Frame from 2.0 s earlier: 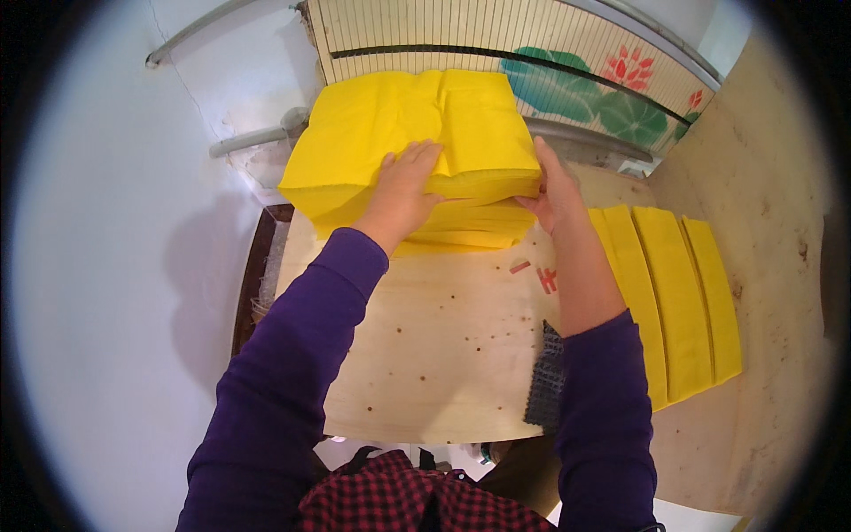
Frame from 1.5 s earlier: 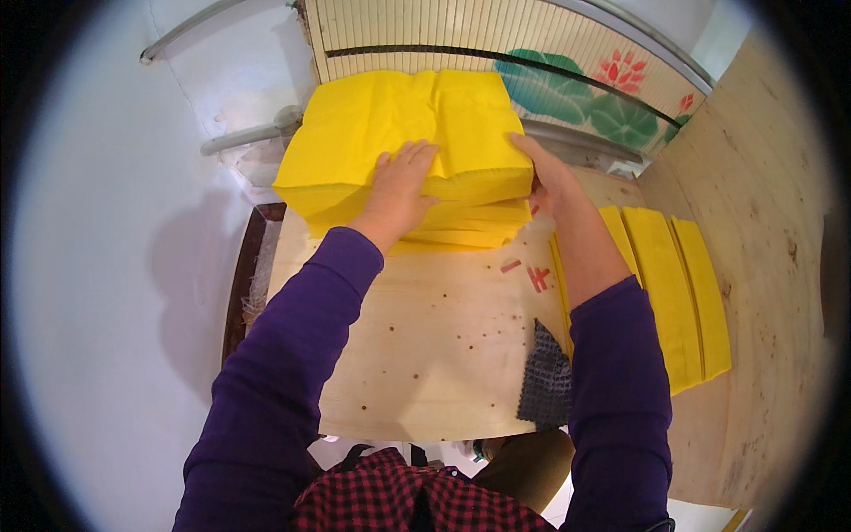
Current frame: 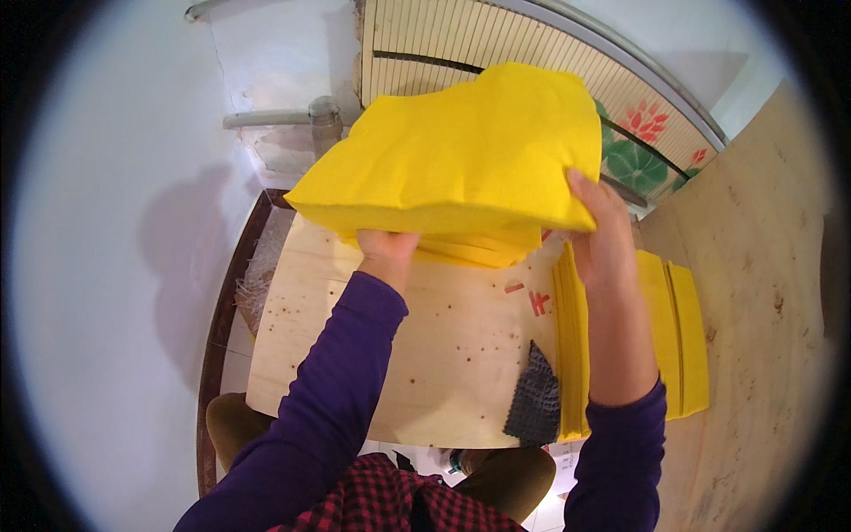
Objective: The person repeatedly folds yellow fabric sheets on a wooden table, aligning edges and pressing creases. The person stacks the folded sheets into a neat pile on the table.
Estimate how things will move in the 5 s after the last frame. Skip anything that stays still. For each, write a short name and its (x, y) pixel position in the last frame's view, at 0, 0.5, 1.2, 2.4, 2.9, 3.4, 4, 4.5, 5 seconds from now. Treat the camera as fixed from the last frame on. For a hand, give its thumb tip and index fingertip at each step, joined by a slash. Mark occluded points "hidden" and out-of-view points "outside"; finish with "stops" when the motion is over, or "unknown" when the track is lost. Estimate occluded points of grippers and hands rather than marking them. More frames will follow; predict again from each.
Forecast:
batch of creased yellow sheets: (459, 149) (459, 269) (376, 389) (375, 390) (360, 375) (357, 372) (356, 358) (355, 360) (353, 364)
dark gray textured cloth: (535, 398) (535, 398) (535, 398) (535, 398) (535, 398) (535, 398) (534, 391) (534, 383) (528, 350)
left hand: (358, 190)/(381, 169) (328, 261)/(369, 234) (278, 371)/(316, 358) (274, 395)/(291, 373) (253, 381)/(271, 360) (252, 370)/(272, 357) (246, 360)/(267, 355) (246, 365)/(265, 358) (244, 368)/(264, 362)
right hand: (574, 171)/(560, 165) (598, 393)/(592, 345) (466, 456)/(473, 425) (482, 435)/(478, 418) (468, 420)/(464, 403) (460, 413)/(451, 401) (510, 404)/(532, 387) (531, 384)/(546, 372) (543, 353)/(548, 340)

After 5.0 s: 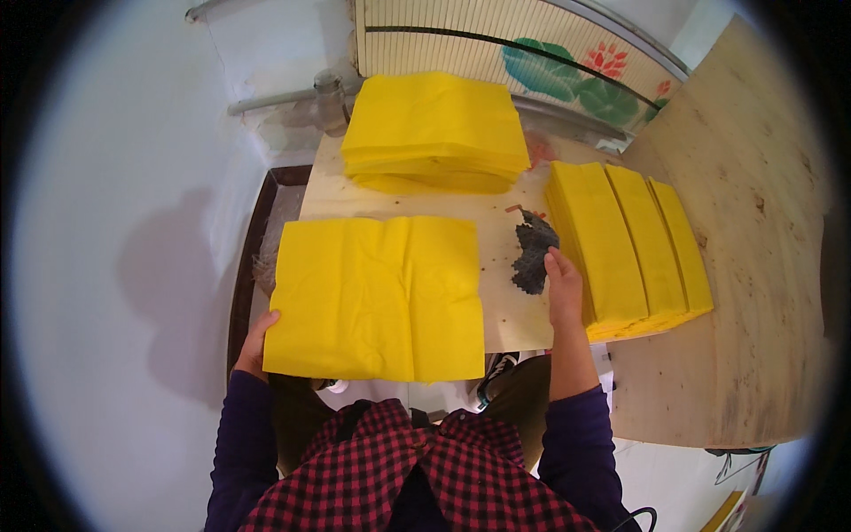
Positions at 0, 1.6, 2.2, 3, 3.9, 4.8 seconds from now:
dark gray textured cloth: (533, 250) (533, 272) (527, 289) (528, 302) stops
left hand: (276, 310)/(293, 305) (283, 318)/(288, 299) (276, 315)/(267, 296) (293, 317)/(294, 301) (287, 281)/(292, 269) (291, 289)/(297, 275)
right hand: (547, 255)/(551, 248) (533, 280)/(538, 279) (525, 294)/(531, 281) (464, 300)/(465, 282) (473, 284)/(473, 272) (475, 268)/(476, 253)

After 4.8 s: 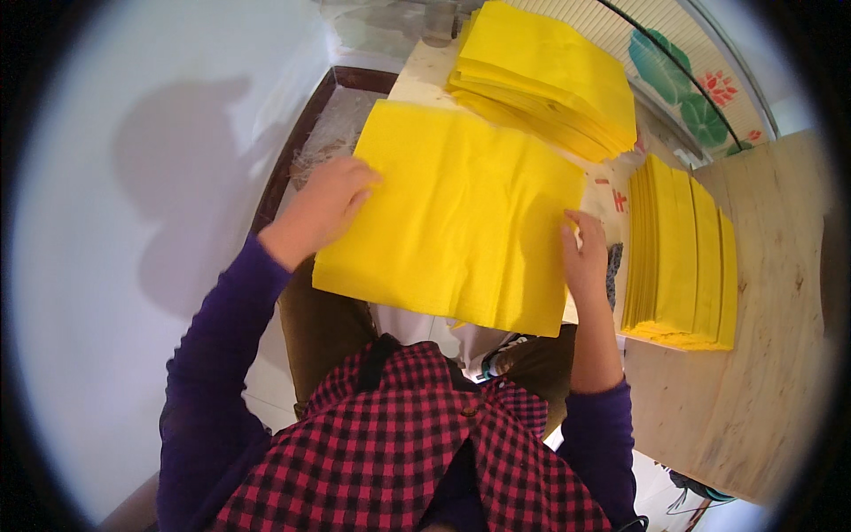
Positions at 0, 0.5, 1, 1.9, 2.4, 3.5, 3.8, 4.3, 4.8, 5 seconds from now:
left hand: (363, 193)/(374, 179) (357, 213)/(365, 202) (357, 218)/(367, 207) (357, 230)/(365, 214) (358, 240)/(367, 225) (349, 246)/(357, 217) (348, 254)/(359, 225) (347, 256)/(357, 232) stops
right hand: (567, 228)/(570, 214) (559, 245)/(560, 230) (555, 256)/(557, 239) (555, 269)/(557, 253) (549, 269)/(551, 253) (549, 278)/(560, 253) (525, 290)/(539, 261) (531, 285)/(533, 276) stops

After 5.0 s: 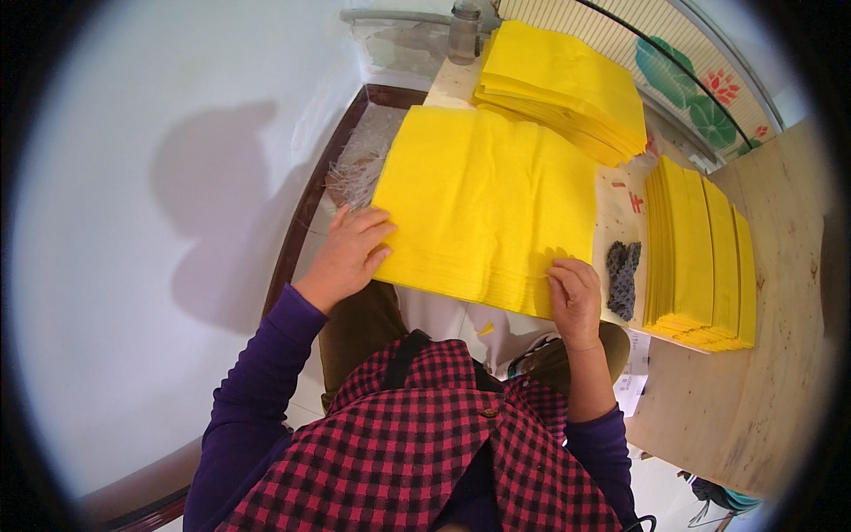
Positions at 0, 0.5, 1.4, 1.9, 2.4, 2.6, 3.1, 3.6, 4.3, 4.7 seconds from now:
left hand: (383, 251)/(391, 228) (378, 255)/(385, 227) (374, 253)/(378, 234) (405, 255)/(415, 230) (488, 277)/(508, 246) (485, 279)/(504, 248) (484, 275)/(500, 246) stops
right hand: (555, 278)/(554, 271) (555, 279)/(555, 272) (553, 281)/(553, 274) (548, 284)/(550, 275) (543, 291)/(550, 276) (542, 294)/(549, 278) (540, 292)/(542, 280) (570, 299)/(581, 281) (568, 300)/(577, 285) (560, 305)/(568, 290)

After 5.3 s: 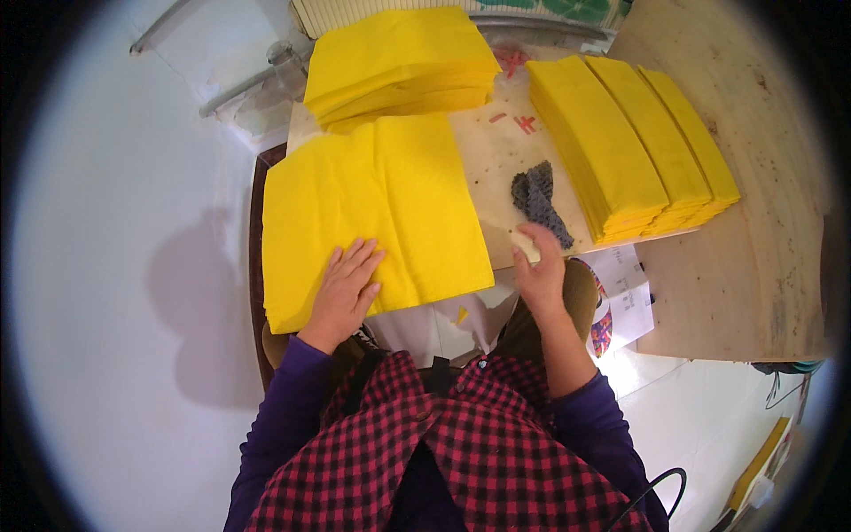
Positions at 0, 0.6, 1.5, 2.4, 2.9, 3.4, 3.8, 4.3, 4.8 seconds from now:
left hand: (377, 285)/(380, 253) (381, 287)/(382, 251) (386, 288)/(385, 250) (437, 283)/(445, 244) (438, 290)/(441, 247) (437, 289)/(442, 246) (439, 290)/(440, 246) (442, 297)/(440, 248) (429, 279)/(431, 252)
right hand: (514, 251)/(524, 221) (539, 208)/(550, 194) (477, 240)/(496, 203) (477, 283)/(484, 244) (479, 287)/(481, 244) (480, 278)/(480, 244) (480, 277)/(481, 243) (471, 258)/(487, 221) (472, 251)/(491, 214)

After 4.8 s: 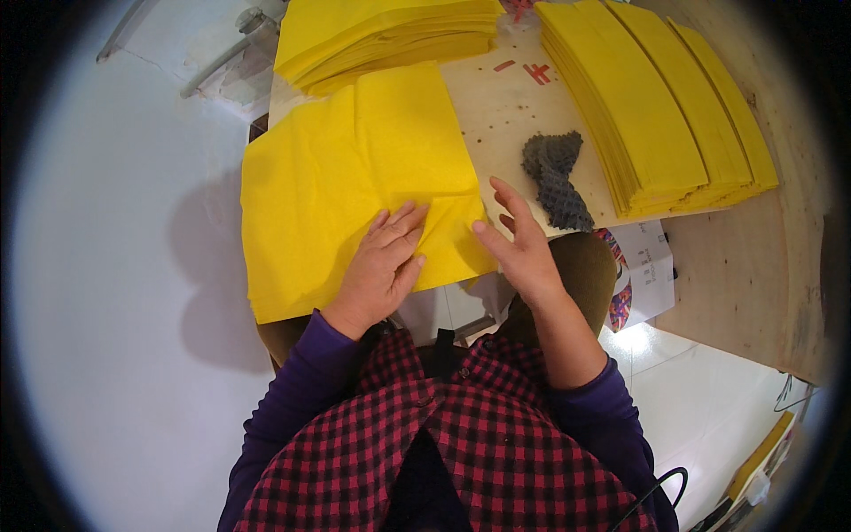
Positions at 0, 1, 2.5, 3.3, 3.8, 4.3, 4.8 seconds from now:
right hand: (472, 227)/(496, 180) (455, 233)/(481, 174) (459, 232)/(482, 176) (490, 196)/(491, 176) (543, 180)/(545, 169) (501, 252)/(497, 236) (476, 242)/(482, 231)

